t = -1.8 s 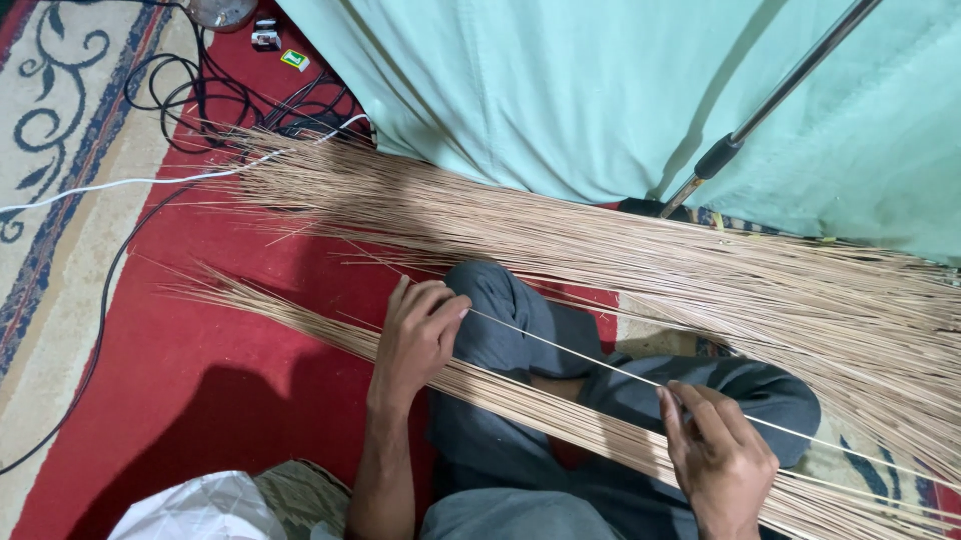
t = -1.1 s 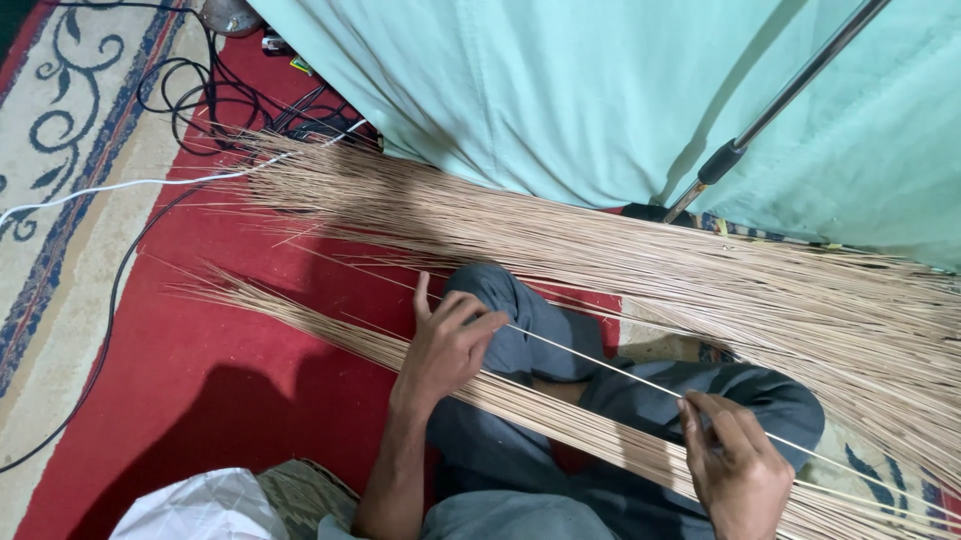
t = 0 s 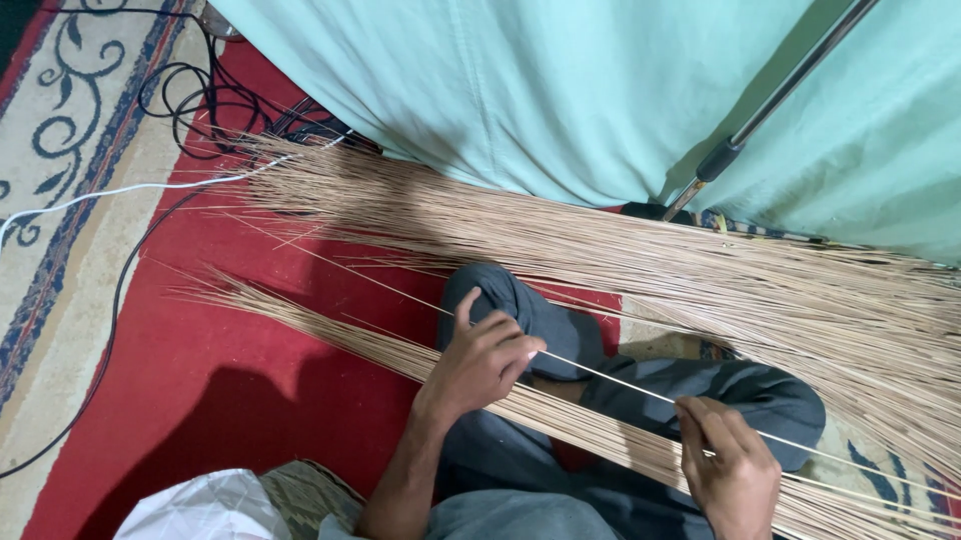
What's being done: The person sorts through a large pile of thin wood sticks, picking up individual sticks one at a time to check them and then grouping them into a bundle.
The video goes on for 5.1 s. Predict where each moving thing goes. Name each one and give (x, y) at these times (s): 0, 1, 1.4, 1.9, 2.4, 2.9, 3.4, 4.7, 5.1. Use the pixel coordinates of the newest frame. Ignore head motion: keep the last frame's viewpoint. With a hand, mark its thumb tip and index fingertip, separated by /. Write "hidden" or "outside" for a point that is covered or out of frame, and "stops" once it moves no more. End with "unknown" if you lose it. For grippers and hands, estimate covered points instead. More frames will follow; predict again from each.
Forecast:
thin wood stick: (608, 378) (591, 375) (571, 368) (568, 381) (568, 396) hidden hidden hidden hidden
left hand: (530, 357)/(542, 347) (547, 362)/(550, 362) (511, 349)/(514, 346) (496, 358)/(500, 357) (491, 365)/(495, 363) (492, 366)/(496, 368) (565, 314)/(565, 310) (580, 260)/(583, 254) (572, 246)/(583, 239)
right hand: (682, 408)/(681, 401) (706, 421)/(709, 408) (745, 435)/(749, 416) (795, 475)/(791, 457) (781, 491)/(779, 476) (774, 494)/(770, 477) (704, 348)/(698, 337) (662, 284)/(657, 274) (711, 273)/(705, 270)

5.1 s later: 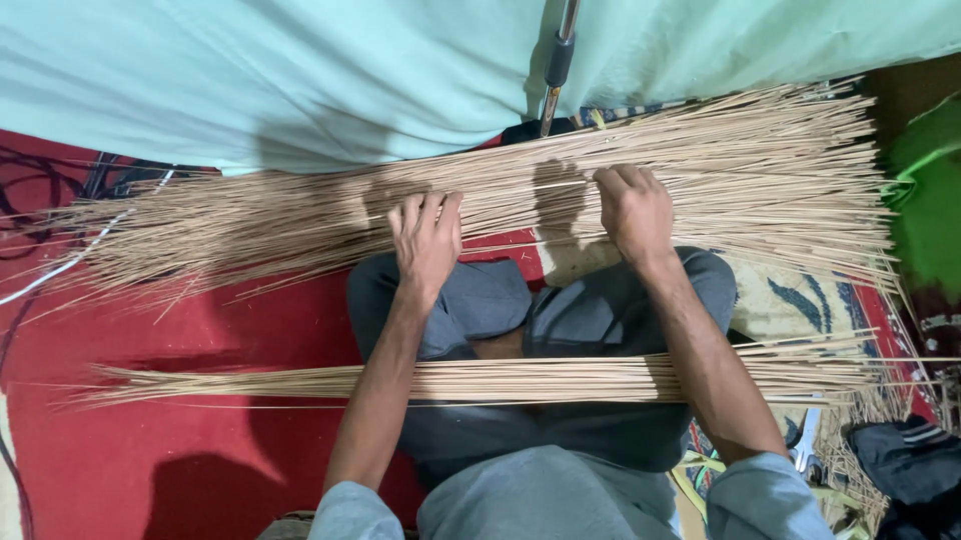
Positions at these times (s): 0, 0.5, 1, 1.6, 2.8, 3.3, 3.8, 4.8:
thin wood stick: (541, 186) (564, 270) (570, 285) (540, 317) (527, 321) (539, 321) (548, 335) (529, 333)
left hand: (453, 208)/(461, 196) (340, 297)/(350, 283) (300, 341)/(308, 327) (264, 346)/(286, 334) (429, 344)/(430, 327) (443, 336)/(462, 330) (519, 335)/(526, 330) (489, 338)/(512, 337)
right hand: (601, 179)/(594, 179) (694, 244)/(687, 244) (699, 261)/(700, 258) (557, 326)/(555, 316) (569, 318)/(567, 312) (586, 319)/(587, 306) (571, 339)/(562, 326) (617, 327)/(622, 310)

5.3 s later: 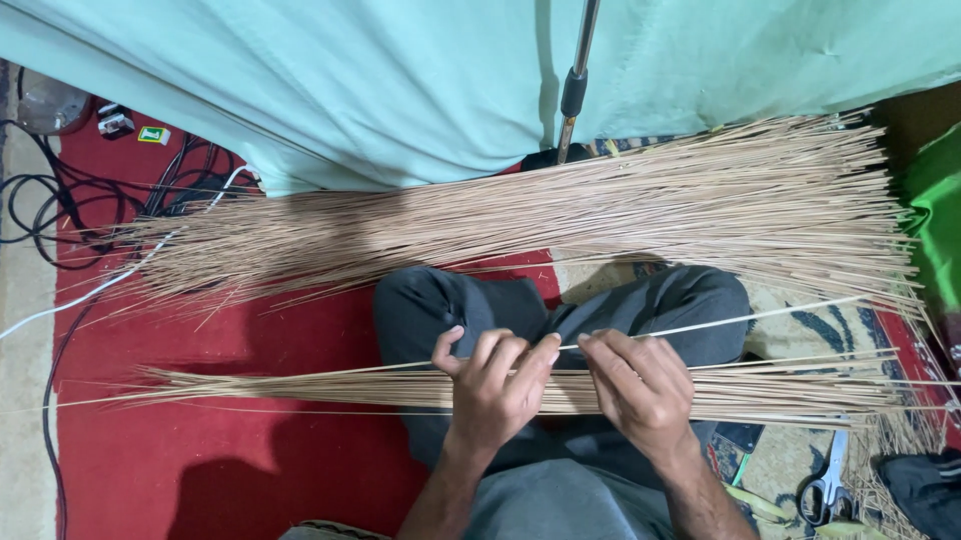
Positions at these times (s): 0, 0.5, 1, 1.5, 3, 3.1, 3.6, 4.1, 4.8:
thin wood stick: (443, 361) (400, 355) (368, 364) (349, 369) (447, 364) (454, 365) (506, 353) (534, 345) (542, 358)
left hand: (545, 343)/(558, 342) (504, 346)/(511, 337) (492, 347)/(514, 348) (529, 350)/(543, 355) (514, 356)/(528, 361) (525, 358)/(535, 361) (491, 352)/(502, 356) (489, 350)/(494, 345) (525, 359)/(525, 352)
right hand: (587, 350)/(585, 338) (623, 335)/(626, 325) (624, 338)/(624, 323) (581, 363)/(578, 347) (572, 367)/(578, 347) (567, 367)/(570, 354) (610, 352)/(616, 336) (619, 348)/(624, 340) (589, 356)/(595, 351)

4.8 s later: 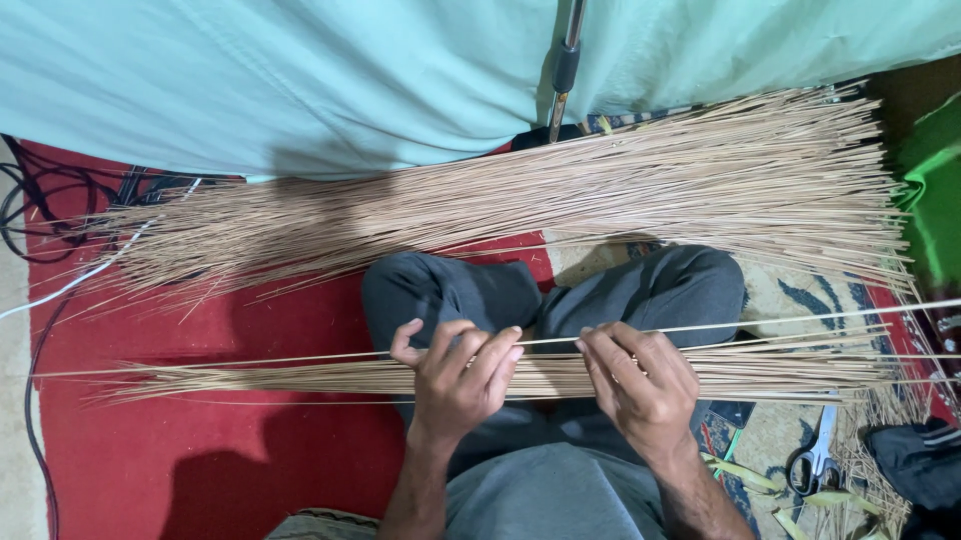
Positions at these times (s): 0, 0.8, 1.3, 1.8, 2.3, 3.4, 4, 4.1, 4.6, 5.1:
thin wood stick: (533, 342) (530, 341) (531, 339) (532, 326) (530, 336) (587, 328) (605, 333) (604, 333) (606, 335) (593, 329)
left hand: (515, 343)/(515, 336) (485, 344)/(491, 339) (477, 341)/(493, 346) (437, 336)/(446, 334) (434, 338)/(437, 328) (380, 336)/(393, 332) (269, 342)/(267, 315) (265, 343)/(268, 316) (360, 346)/(364, 326) (265, 340)/(281, 340)
right hand: (580, 339)/(587, 333) (568, 345)/(579, 335) (546, 340)/(549, 329) (583, 330)/(586, 314) (546, 338)/(554, 331) (507, 342)/(504, 333) (508, 337)/(503, 330) (507, 339)/(502, 333) (514, 337)/(511, 329) (547, 332)/(544, 317)

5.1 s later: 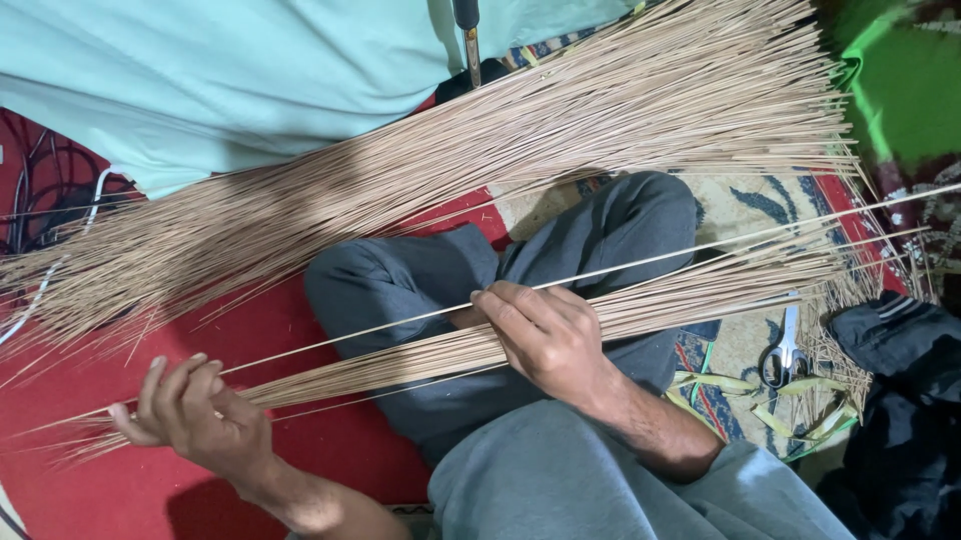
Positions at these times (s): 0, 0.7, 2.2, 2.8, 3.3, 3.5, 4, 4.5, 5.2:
thin wood stick: (541, 287) (496, 297) (452, 317) (447, 337) (465, 321) hidden hidden hidden hidden
left hand: (197, 374)/(216, 369) (275, 357)/(290, 356) (382, 337)/(387, 338) (462, 329)/(469, 329) (413, 342)/(415, 334) (397, 353)/(399, 351) (366, 370)/(369, 369) (355, 378)/(357, 368) (435, 390)/(422, 332)
right hand: (485, 307)/(479, 292) (526, 297)/(514, 286) (574, 281)/(573, 267) (542, 320)/(536, 300) (635, 289)/(632, 279) (675, 289)/(668, 292) (727, 298)/(729, 284) (721, 295)/(715, 282) (593, 338)/(586, 287)

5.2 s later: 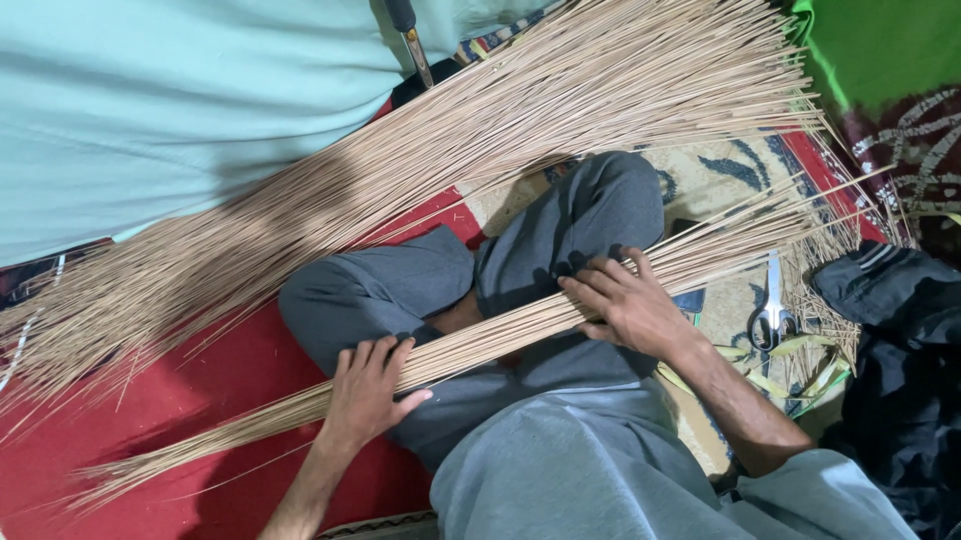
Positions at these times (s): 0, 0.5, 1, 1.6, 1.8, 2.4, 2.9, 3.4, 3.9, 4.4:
small bundle of thin wood sticks: (468, 345) (477, 310) (467, 282) (470, 285) (453, 293) (381, 340) (328, 356) (311, 355) (304, 355) (292, 357)
left hand: (428, 398)/(407, 342) (413, 345)/(407, 329) (430, 308)/(421, 289) (464, 285)/(453, 274) (456, 285)/(448, 278) (444, 287)/(434, 290) (430, 288)/(420, 292) (395, 274)/(388, 312) (390, 275)/(385, 310) (373, 277)/(370, 314)
right hand: (577, 327)/(564, 277) (545, 268)/(559, 269) (523, 234)/(535, 237) (542, 241)/(549, 235) (550, 226)/(562, 228) (532, 229)/(549, 237) (536, 227)/(549, 236) (640, 167)/(640, 105) (683, 124)/(604, 118) (827, 69)/(758, 38)

